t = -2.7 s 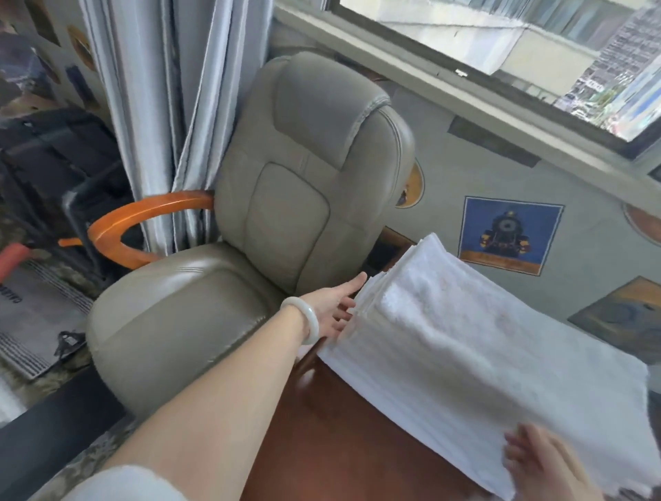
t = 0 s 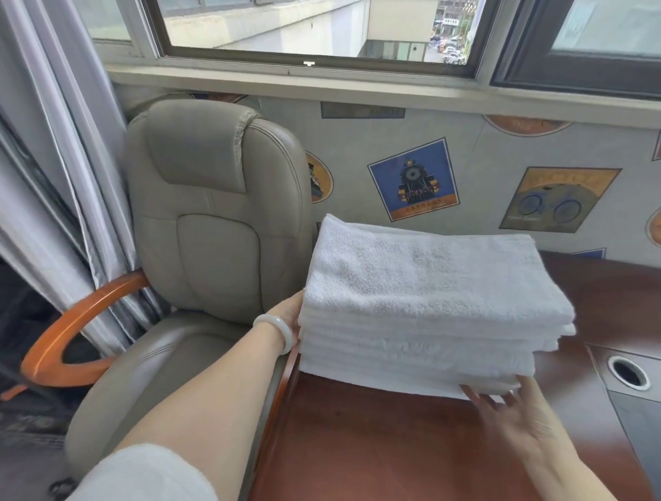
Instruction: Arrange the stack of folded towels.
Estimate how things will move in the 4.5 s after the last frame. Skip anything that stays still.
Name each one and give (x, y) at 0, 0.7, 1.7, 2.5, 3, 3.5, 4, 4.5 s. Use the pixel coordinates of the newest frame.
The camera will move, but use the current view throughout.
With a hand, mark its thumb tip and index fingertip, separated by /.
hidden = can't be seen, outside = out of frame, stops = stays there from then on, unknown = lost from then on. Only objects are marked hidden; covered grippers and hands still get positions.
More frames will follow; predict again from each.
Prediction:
left hand: (328, 295)/(334, 304) (314, 273)/(284, 241) (328, 336)/(366, 257) (323, 325)/(365, 257) (326, 331)/(364, 259) (395, 268)/(381, 238) (392, 273)/(380, 242) (397, 273)/(382, 241)
right hand: (503, 353)/(500, 361) (459, 392)/(482, 337) (566, 301)/(540, 339) (546, 300)/(548, 299) (536, 296)/(535, 311) (518, 290)/(515, 315) (490, 274)/(500, 298) (504, 259)/(538, 247)

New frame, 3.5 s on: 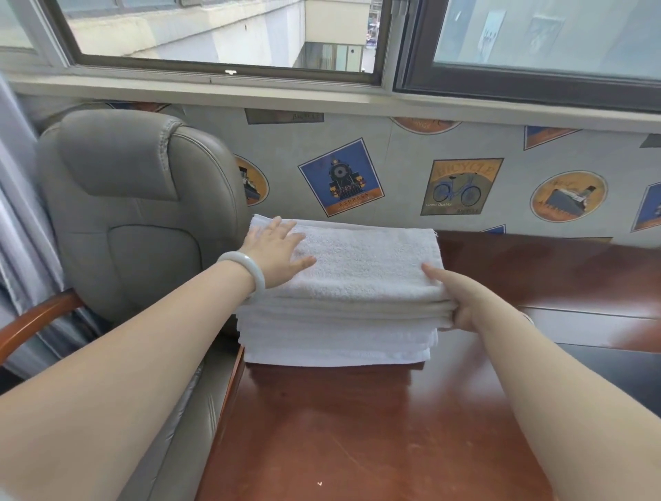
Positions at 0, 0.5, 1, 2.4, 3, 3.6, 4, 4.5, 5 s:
left hand: (314, 255)/(304, 231) (317, 260)/(307, 235) (322, 260)/(309, 234) (345, 292)/(327, 240) (346, 290)/(327, 237) (300, 316)/(320, 249) (316, 262)/(306, 231) (306, 252)/(295, 230) (271, 254)/(255, 237)
right hand: (414, 262)/(420, 284) (395, 251)/(409, 272) (408, 239)/(435, 226) (408, 338)/(412, 329) (425, 329)/(424, 336) (418, 254)/(419, 221) (402, 228)/(401, 217) (378, 242)/(381, 224) (416, 255)/(412, 287)

